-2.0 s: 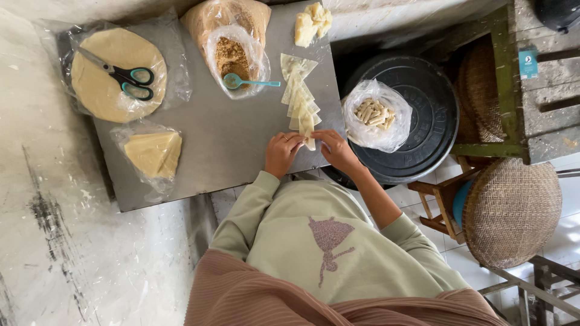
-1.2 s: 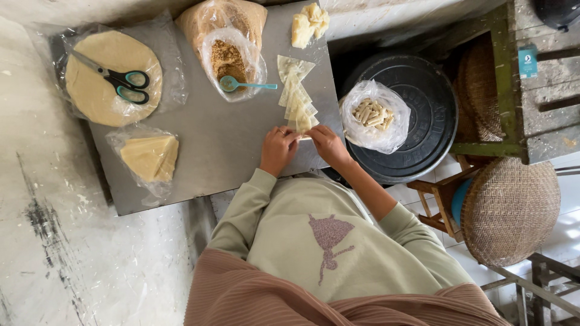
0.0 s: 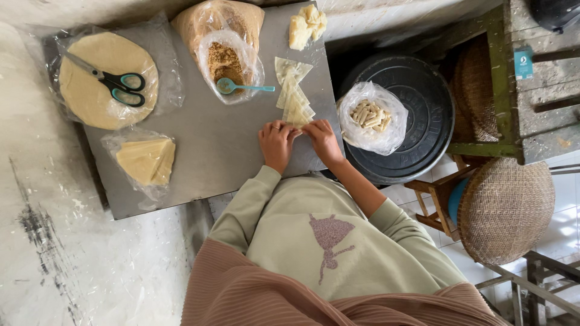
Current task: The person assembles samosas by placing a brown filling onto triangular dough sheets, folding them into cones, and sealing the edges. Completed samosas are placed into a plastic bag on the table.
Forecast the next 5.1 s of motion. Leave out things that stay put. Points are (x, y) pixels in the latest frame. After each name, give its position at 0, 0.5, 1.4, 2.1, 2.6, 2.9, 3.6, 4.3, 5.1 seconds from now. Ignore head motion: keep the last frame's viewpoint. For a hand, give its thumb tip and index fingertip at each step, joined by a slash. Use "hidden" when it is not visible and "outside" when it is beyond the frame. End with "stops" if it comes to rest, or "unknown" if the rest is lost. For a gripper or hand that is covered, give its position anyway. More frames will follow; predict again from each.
teal plastic spoon: (240, 87) (240, 87) (240, 87) (240, 87) (235, 93) (224, 90) (226, 88) (242, 90) (251, 90)
triangular dough sheet: (299, 129) (296, 129) (326, 92) hidden hidden hidden hidden hidden hidden
left hand: (299, 131)/(294, 130) (291, 131)/(282, 120) (292, 130)/(285, 128) (273, 126)/(266, 126) (279, 129)/(273, 128) (284, 128)/(280, 126) (280, 132)/(277, 128) (284, 128)/(279, 122) (286, 128)/(280, 121)
right hand: (307, 132)/(304, 127) (311, 137)/(301, 119) (331, 98)/(335, 87) (279, 114)/(279, 102) (246, 96)/(246, 91) (237, 90)/(236, 86) (249, 95)/(247, 91) (264, 96)/(262, 91) (278, 98)/(275, 94)

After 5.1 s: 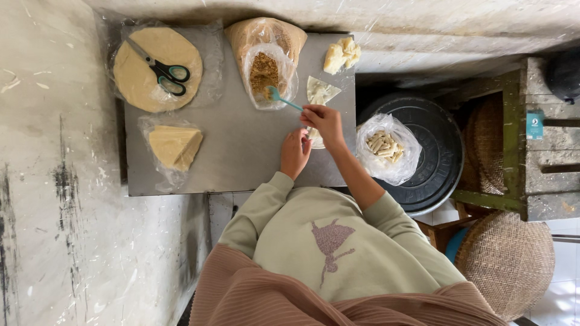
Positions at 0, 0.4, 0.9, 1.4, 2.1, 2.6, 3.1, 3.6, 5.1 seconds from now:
teal plastic spoon: (285, 101) (340, 133) (333, 138) (339, 137) (269, 93) stops
triangular dough sheet: (316, 141) (316, 141) (316, 141) (316, 141) (316, 141) (321, 137) (319, 132) (318, 131) (318, 125)
left hand: (311, 140)/(307, 132) (309, 139)/(302, 128) (304, 132)/(302, 131) (304, 133)/(303, 126) (303, 134)/(301, 125) (305, 141)/(311, 129) (314, 133)/(310, 131) (313, 131)/(312, 129) (314, 127)/(309, 126)
right hand: (308, 111)/(306, 108) (358, 143)/(357, 138) (357, 152)/(352, 145) (362, 151)/(358, 145) (331, 107)/(332, 106) (330, 131)/(334, 126) (328, 142)/(326, 130) (321, 129)/(323, 125) (323, 127)/(327, 123)

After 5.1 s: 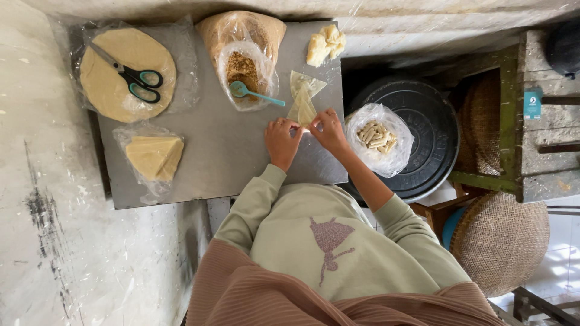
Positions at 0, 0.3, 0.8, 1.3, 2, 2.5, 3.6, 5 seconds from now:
teal plastic spoon: (253, 93) (253, 93) (253, 93) (253, 93) (253, 93) (253, 93) (248, 101) (320, 126)
triangular dough sheet: (305, 129) (305, 127) (303, 130) (305, 148) (307, 134) (377, 144) hidden hidden
left hand: (302, 128)/(296, 128) (299, 130)/(303, 125) (303, 132)/(298, 131) (300, 155)/(296, 149) (294, 121)/(293, 112) (295, 122)/(286, 119) (296, 123)/(288, 110) (302, 127)/(286, 115)
right hand: (311, 127)/(315, 123) (314, 131)/(308, 126) (308, 134)/(307, 129) (308, 152)/(318, 146) (312, 141)/(311, 132) (372, 142)/(376, 136) (260, 106)/(261, 102) (333, 138)/(334, 134)

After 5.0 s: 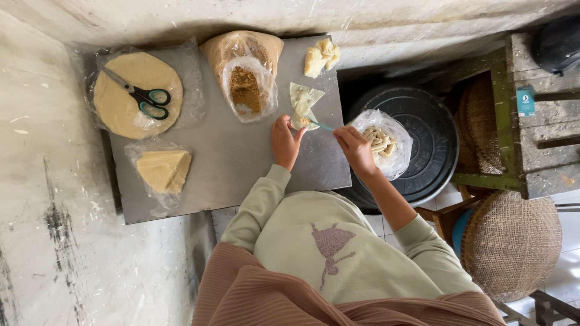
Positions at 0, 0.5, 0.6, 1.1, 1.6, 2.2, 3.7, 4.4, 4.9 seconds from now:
teal plastic spoon: (322, 126) (324, 119) (317, 110) (253, 105) stops
triangular dough sheet: (304, 120) (304, 120) (304, 120) (302, 121) (306, 120) (305, 113) (302, 110) stops
left hand: (305, 129)/(289, 118) (306, 131)/(290, 117) (303, 128)/(291, 118) (295, 129)/(288, 117) (297, 133)/(297, 121) (300, 115)/(299, 113) (300, 112)/(295, 112) (300, 117)/(287, 106) (299, 119)/(292, 108)
right hand: (336, 136)/(336, 132) (340, 130)/(340, 125) (335, 121)/(337, 117) (308, 113)/(314, 105) (312, 125)/(320, 113) (310, 117)/(311, 103) (307, 114)/(307, 109) (314, 114)/(304, 98) (312, 94)/(311, 81)

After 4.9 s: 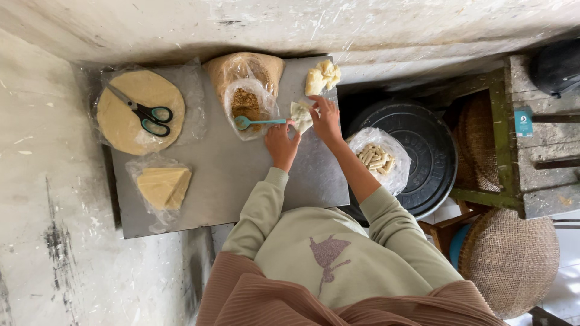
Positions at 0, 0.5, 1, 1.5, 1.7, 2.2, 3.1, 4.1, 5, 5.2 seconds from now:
triangular dough sheet: (302, 125) (381, 152) hidden hidden hidden hidden hidden hidden hidden hidden
clear bag of triangular dough sheets: (162, 187) (162, 187) (158, 190) (204, 187) (218, 193) (198, 177) (204, 162) (198, 166) (204, 167) (203, 168)
left hand: (299, 135)/(292, 124) (276, 159)/(277, 156) (154, 186)/(117, 198) (213, 191)/(190, 183) (219, 190)/(208, 179) (210, 174)/(222, 166) (213, 171)/(194, 151) (217, 174)/(193, 159) (187, 177)/(201, 159) (180, 174)/(206, 158)
right hand: (312, 111)/(311, 98) (375, 150)/(377, 145) (317, 159)/(312, 152) (246, 177)/(240, 163) (236, 173)/(232, 164) (295, 147)/(297, 145) (263, 146)/(252, 153) (234, 159)/(236, 150) (228, 166)/(231, 143) (232, 172)/(233, 148)

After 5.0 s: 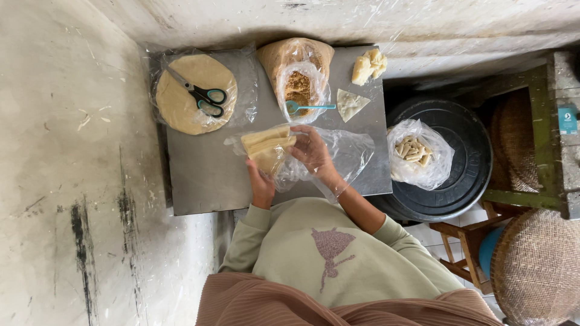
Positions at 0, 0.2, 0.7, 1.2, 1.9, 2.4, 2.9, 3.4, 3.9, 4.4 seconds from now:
clear bag of triangular dough sheets: (267, 149) (267, 150) (242, 156) (159, 188) (211, 176) (203, 184) (280, 185) (243, 174) (220, 157) (224, 156)
small stack of triangular dough sheets: hidden (280, 159) (292, 156) (306, 148) (300, 151) (292, 158) (296, 151) (296, 151) (295, 155) (303, 150)
left hand: (245, 160)/(256, 144) (238, 157)/(261, 143) (232, 158)/(228, 151) (150, 198)/(134, 199) (211, 189)/(191, 184) (203, 196)/(183, 188) (277, 188)/(269, 171) (246, 165)/(239, 162) (233, 158)/(222, 153) (289, 162)/(281, 158)
right hand: (288, 150)/(292, 128) (293, 155)/(294, 132) (306, 155)/(309, 135) (322, 142)/(323, 129) (313, 144)/(311, 140) (306, 144)/(299, 134) (273, 127)/(249, 151) (237, 159)/(227, 142) (309, 138)/(308, 133) (318, 153)/(315, 149)

